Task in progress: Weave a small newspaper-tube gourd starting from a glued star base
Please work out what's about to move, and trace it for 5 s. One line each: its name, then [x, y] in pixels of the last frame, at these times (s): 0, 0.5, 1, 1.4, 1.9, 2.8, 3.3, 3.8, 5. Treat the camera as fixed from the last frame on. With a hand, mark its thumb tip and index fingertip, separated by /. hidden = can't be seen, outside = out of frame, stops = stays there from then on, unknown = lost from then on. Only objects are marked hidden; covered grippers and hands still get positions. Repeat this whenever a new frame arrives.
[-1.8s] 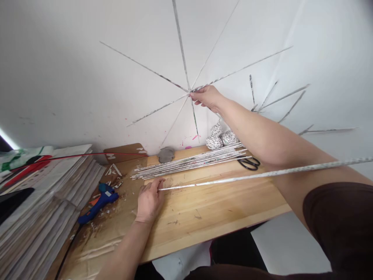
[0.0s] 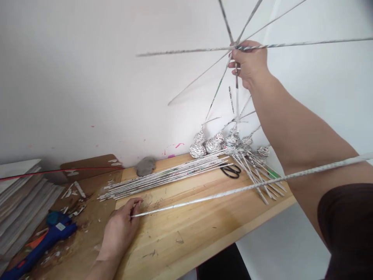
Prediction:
star-shaped newspaper-tube base: [234, 47] [280, 27] [253, 64] [226, 109] [231, 142] [230, 86] [231, 67] [227, 99] [207, 151]
long single newspaper tube: [251, 187] [249, 197] [231, 194] [222, 191] [218, 200] [220, 197] [215, 196] [218, 201] [225, 205]
right hand: [233, 52]/[233, 48] [276, 35]/[283, 26] [253, 69]/[255, 64] [246, 104]/[246, 102] [247, 116]/[239, 107] [232, 82]/[233, 83] [238, 66]/[239, 68] [228, 105]/[222, 105] [216, 154]/[205, 147]

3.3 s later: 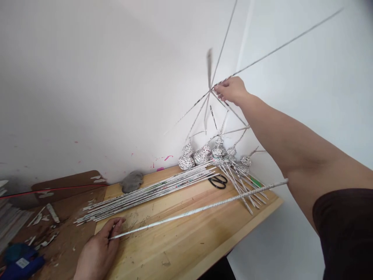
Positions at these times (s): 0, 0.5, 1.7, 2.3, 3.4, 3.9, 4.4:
star-shaped newspaper-tube base: [210, 89] [210, 115] [192, 164] [200, 81] [221, 94] [215, 103] [210, 112]
long single newspaper tube: [204, 208] [206, 214] [213, 218] [208, 203] [198, 210] [198, 211] [196, 212]
right hand: [215, 89]/[216, 91] [210, 121]/[206, 120] [198, 166]/[190, 160] [199, 77]/[200, 100] [219, 97]/[217, 110] unknown

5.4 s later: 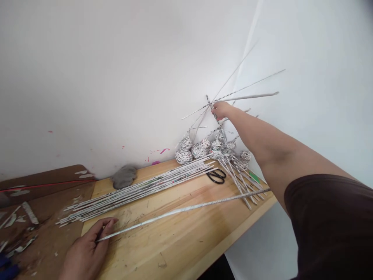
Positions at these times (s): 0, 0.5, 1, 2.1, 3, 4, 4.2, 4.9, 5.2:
star-shaped newspaper-tube base: [210, 103] [216, 114] stops
long single newspaper tube: [186, 209] [189, 210] [193, 207] [188, 187] [157, 158] [182, 154] [192, 169] [226, 193] [209, 177]
partly woven newspaper gourd with spokes: [226, 160] [226, 160] [226, 160] [231, 158] [126, 230] [104, 248] [103, 246] [111, 252] [103, 264]
left hand: [113, 224]/[114, 222] [113, 224]/[115, 222] [113, 225]/[115, 222] [102, 222]/[103, 218] [100, 250]/[105, 221] [86, 253]/[86, 242] [86, 248]/[87, 239] [94, 251]/[105, 234] [85, 263]/[93, 248]
right hand: [209, 112]/[213, 114] [213, 124]/[220, 124] unknown

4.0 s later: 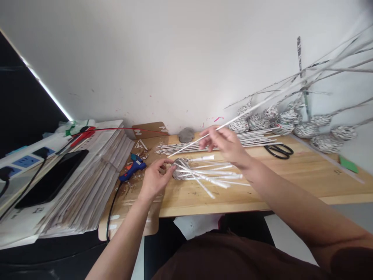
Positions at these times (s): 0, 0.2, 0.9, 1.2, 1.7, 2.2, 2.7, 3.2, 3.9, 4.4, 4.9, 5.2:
long single newspaper tube: [251, 110] [263, 122] [295, 160] [273, 142] hidden hidden hidden hidden hidden hidden hidden hidden
partly woven newspaper gourd with spokes: [182, 169] [181, 168] [183, 175] [181, 178] [184, 176] [185, 174] [187, 177] [188, 180] [193, 173] [192, 169] stops
left hand: [175, 166]/[173, 163] [174, 165]/[173, 162] [176, 169]/[179, 165] [173, 172]/[175, 169] [175, 166]/[176, 165] [181, 166]/[181, 166] [185, 166]/[183, 167] [191, 168]/[187, 168] [192, 163]/[188, 161] [185, 159]/[183, 157] [188, 159]/[186, 158] [188, 159]/[186, 159]
right hand: [208, 132]/[199, 138] [233, 125]/[224, 130] [241, 140]/[231, 144] [211, 143]/[206, 145] [194, 176]/[185, 168] [190, 167]/[185, 167] [189, 166]/[188, 168] [189, 173]/[187, 168] [193, 163]/[193, 162] [190, 164]/[192, 161] [193, 162]/[193, 160] [193, 162]/[192, 161]

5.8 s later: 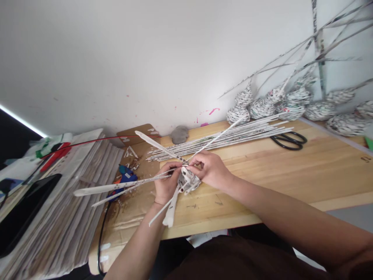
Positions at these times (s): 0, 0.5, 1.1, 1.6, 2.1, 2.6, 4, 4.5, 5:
partly woven newspaper gourd with spokes: [189, 179] [191, 181] [187, 182] [188, 184] [179, 176] [152, 188] [99, 278] [111, 264] [114, 253]
blue hot glue gun: [125, 178] [125, 178] [125, 178] [125, 178] hidden hidden [136, 169] [158, 173] [163, 174]
left hand: [182, 167]/[181, 165] [184, 169]/[184, 165] [182, 166]/[181, 165] [181, 168]/[181, 166] [169, 164]/[166, 162] [138, 178]/[134, 176] [78, 272]/[75, 270] [91, 256]/[88, 255] [93, 244]/[91, 242]
right hand: [190, 168]/[190, 167] [189, 169]/[192, 168] [184, 169]/[182, 165] [186, 169]/[182, 167] [191, 162]/[193, 166] [192, 164]/[189, 167] [116, 190]/[124, 186] [129, 215]/[142, 197] [142, 228]/[145, 203]

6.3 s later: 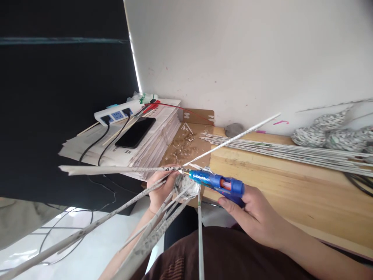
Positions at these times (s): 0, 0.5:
right hand: [220, 200]/[217, 199] [218, 198]/[212, 192]

